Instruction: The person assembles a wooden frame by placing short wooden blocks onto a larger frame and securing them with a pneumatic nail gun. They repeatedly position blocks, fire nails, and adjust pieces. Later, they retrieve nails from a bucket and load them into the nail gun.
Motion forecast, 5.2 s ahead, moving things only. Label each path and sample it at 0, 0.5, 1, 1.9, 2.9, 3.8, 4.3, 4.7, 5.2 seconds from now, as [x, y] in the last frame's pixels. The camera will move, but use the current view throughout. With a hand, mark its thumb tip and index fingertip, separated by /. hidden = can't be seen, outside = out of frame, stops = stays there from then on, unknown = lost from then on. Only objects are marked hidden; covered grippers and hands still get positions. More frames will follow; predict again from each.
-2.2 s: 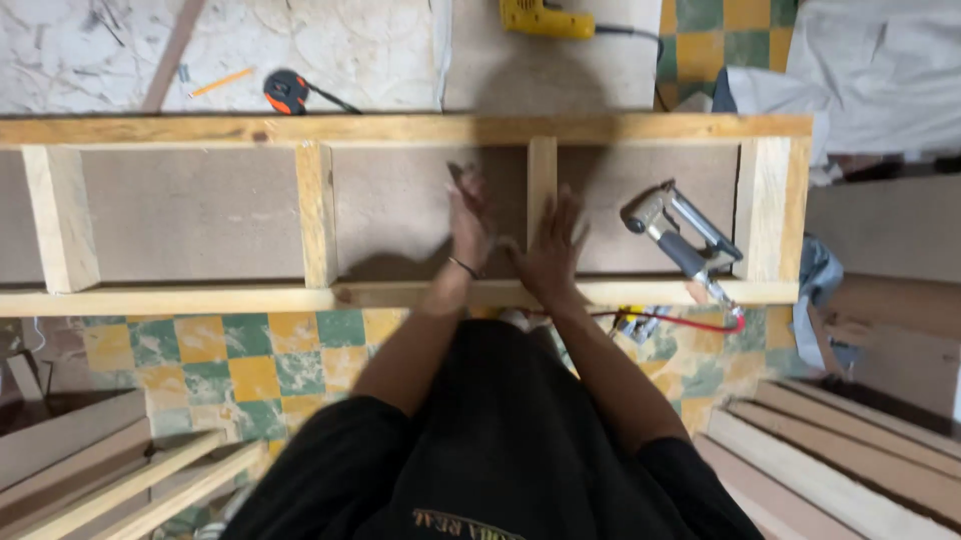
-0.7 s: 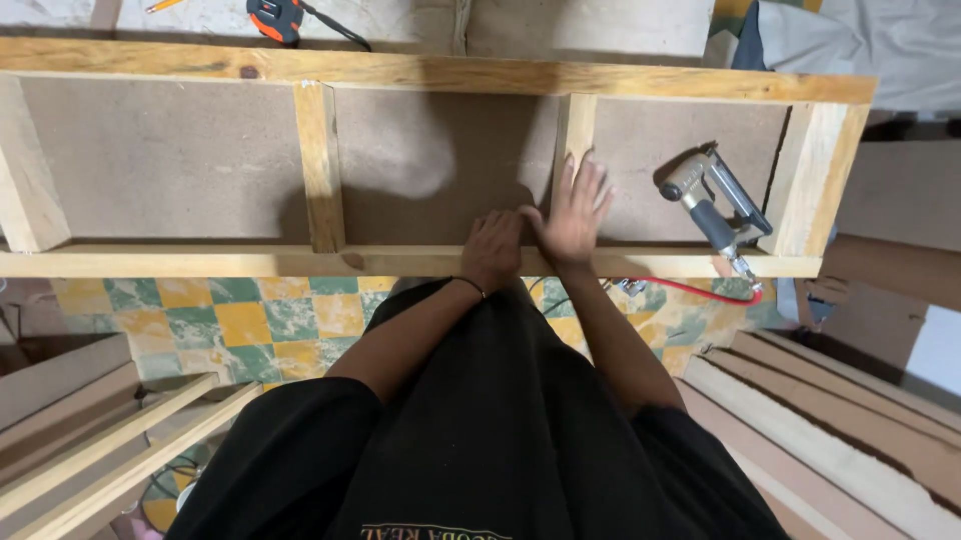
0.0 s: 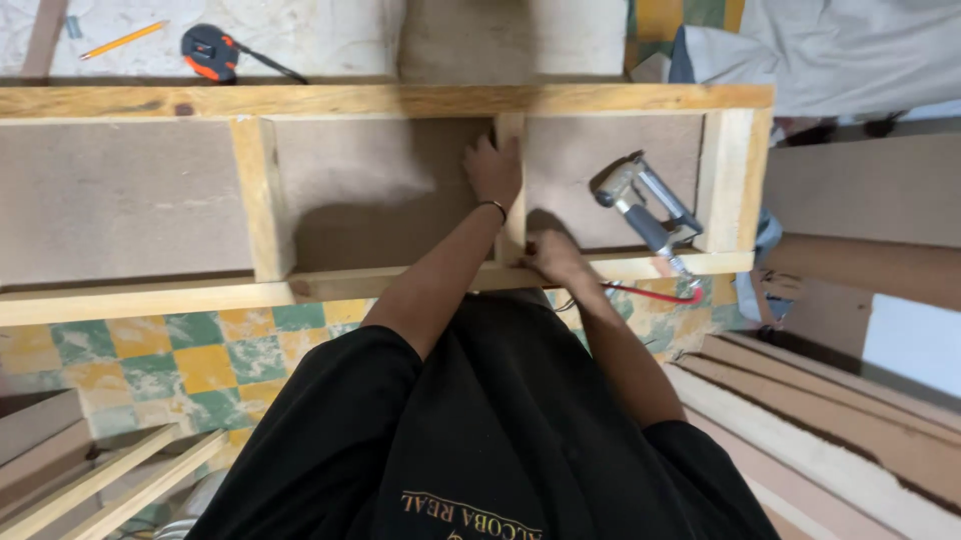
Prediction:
pneumatic nail gun: [643, 206] [641, 182] [594, 143] [586, 74] [549, 87] [544, 90] [561, 253] [557, 257] [547, 262]
red air hose: [649, 294] [653, 295] [599, 289] [592, 257] [638, 227] [626, 235] [595, 295] [579, 292] [593, 309]
short wooden block: [510, 187] [505, 192] [510, 156] [504, 158] [503, 156] [504, 149] [517, 168] stops
left hand: [521, 135]/[489, 140] [508, 106]/[482, 115] [528, 191]/[496, 169] [523, 182]/[493, 159] [524, 184]/[489, 153] [529, 174]/[489, 147] [541, 197]/[505, 137] [543, 193]/[508, 133] [530, 190]/[509, 165]
right hand: [519, 265]/[523, 252] [638, 209]/[640, 166] [581, 126]/[563, 132] [585, 83]/[589, 66] [561, 97]/[564, 72] [559, 98]/[569, 80] [583, 263]/[578, 252] [585, 264]/[577, 252] [562, 268]/[566, 260]

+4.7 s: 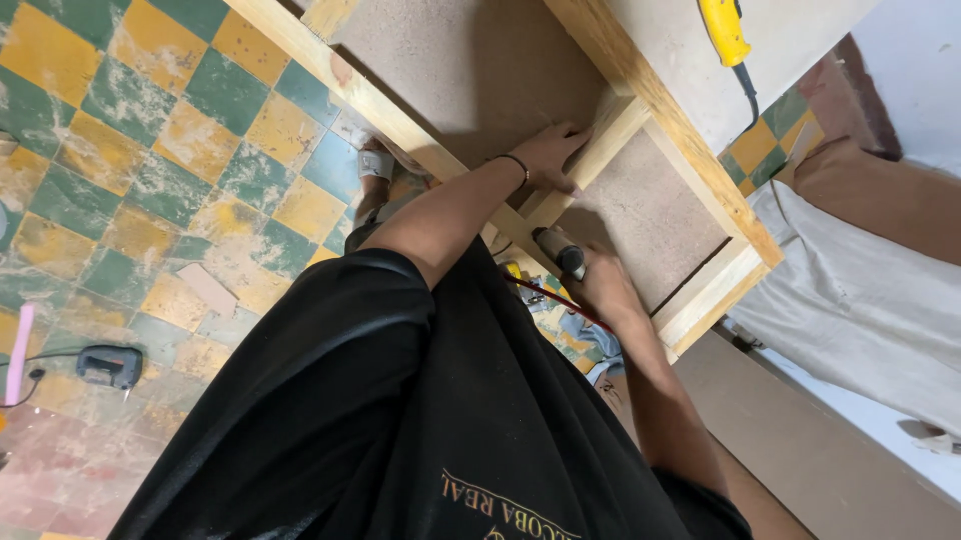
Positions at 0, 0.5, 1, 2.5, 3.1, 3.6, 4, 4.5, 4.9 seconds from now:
pneumatic nail gun: [565, 258] [563, 254] [563, 250] outside outside outside outside outside outside
red air hose: [556, 299] [566, 320] [568, 313] [7, 258] outside outside outside outside outside
left hand: [579, 200]/[593, 130] [576, 189]/[574, 155] [514, 179]/[502, 167] outside outside outside unknown
right hand: [575, 281]/[575, 267] [563, 270]/[567, 266] [555, 275]/[567, 265] [42, 308]/[55, 304] outside outside outside outside outside

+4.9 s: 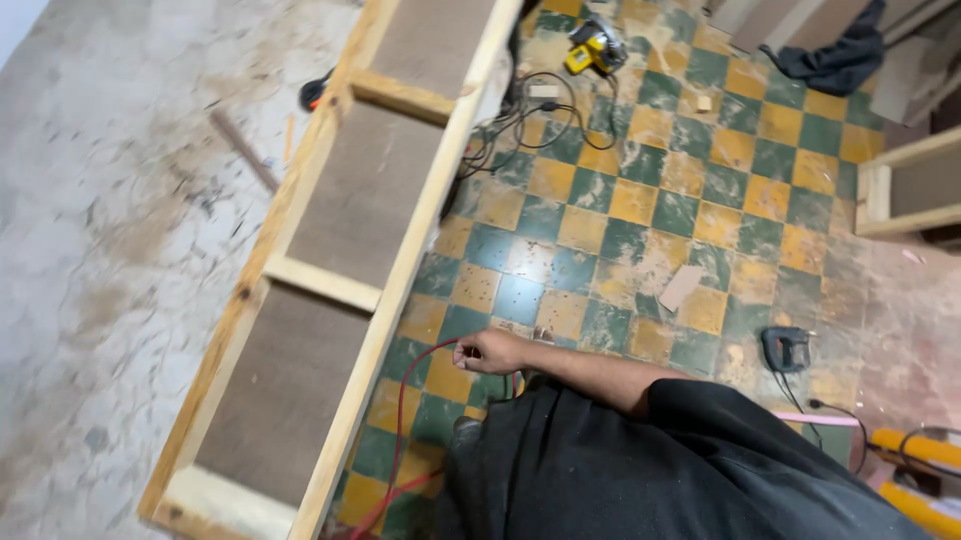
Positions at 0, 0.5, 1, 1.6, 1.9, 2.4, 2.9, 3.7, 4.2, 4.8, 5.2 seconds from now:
red air hose: [408, 372] hidden hidden [390, 461] stops
right hand: [459, 367]/[460, 362] [592, 225]/[612, 191] [868, 387]/[846, 347] outside outside outside outside outside outside outside outside

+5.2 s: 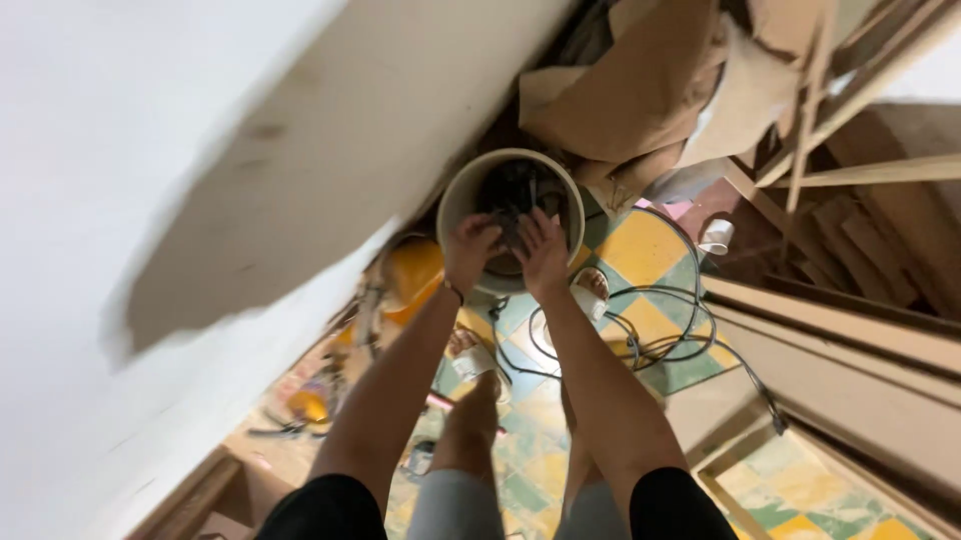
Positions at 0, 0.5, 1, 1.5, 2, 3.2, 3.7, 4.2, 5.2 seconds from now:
handful of dark nails: [508, 233] [506, 402] outside outside outside outside stops
left hand: [495, 228]/[488, 222] [469, 458]/[477, 414] outside outside outside outside outside outside outside
right hand: [550, 217]/[533, 209] [552, 331]/[532, 323] outside outside outside outside outside outside outside

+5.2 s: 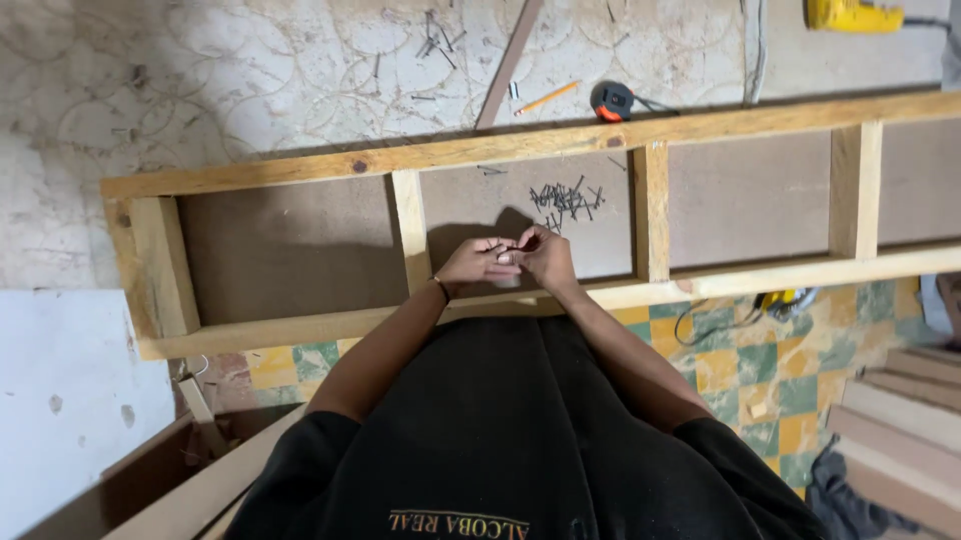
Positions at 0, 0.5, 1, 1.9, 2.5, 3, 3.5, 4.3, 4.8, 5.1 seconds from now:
small bunch of dark nails: [502, 251] [458, 245] [508, 245] [484, 259] [490, 263] [451, 241] [499, 262] [505, 264] [492, 248] [491, 260]
left hand: [501, 248]/[512, 243] [462, 241]/[473, 242] [519, 253]/[519, 248] [495, 262]/[496, 259] [496, 251]/[496, 258] [459, 237]/[463, 240] [511, 265]/[510, 267] [521, 275]/[512, 281] [501, 247]/[501, 247] [499, 248]/[502, 253]
right hand: [507, 253]/[520, 245] [502, 195]/[501, 190] [518, 249]/[524, 241] [505, 268]/[500, 243] [496, 267]/[502, 259] [511, 221]/[507, 215] [531, 250]/[539, 231] [526, 273]/[522, 267] [504, 283]/[493, 236] [503, 285]/[488, 245]

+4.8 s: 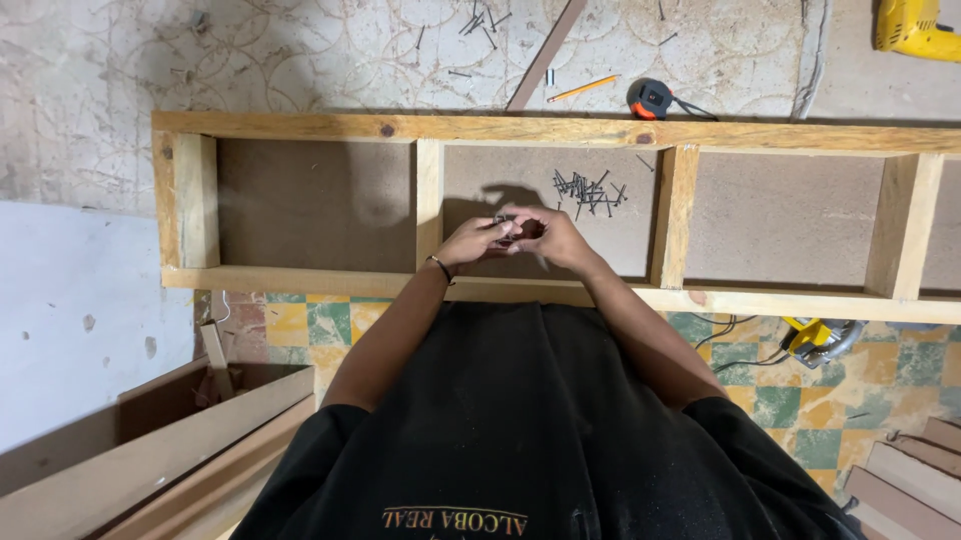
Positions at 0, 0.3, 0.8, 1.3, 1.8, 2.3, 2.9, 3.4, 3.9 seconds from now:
small bunch of dark nails: [505, 224] [501, 236] [499, 240] [470, 238] [475, 234] [458, 231] [469, 234] [482, 235] [501, 225]
left hand: [513, 224]/[515, 227] [511, 225]/[515, 232] [507, 242]/[509, 244] [480, 233]/[485, 241] [478, 230]/[482, 231] [472, 227]/[471, 226] [494, 243]/[487, 234] [503, 239]/[499, 236] [514, 225]/[510, 223]
right hand: [510, 259]/[506, 210] [508, 261]/[500, 219] [503, 260]/[494, 224] [514, 230]/[518, 225] [499, 231]/[497, 228] [516, 247]/[515, 244] [514, 243]/[510, 239] [529, 225]/[533, 221] [512, 233]/[520, 207]

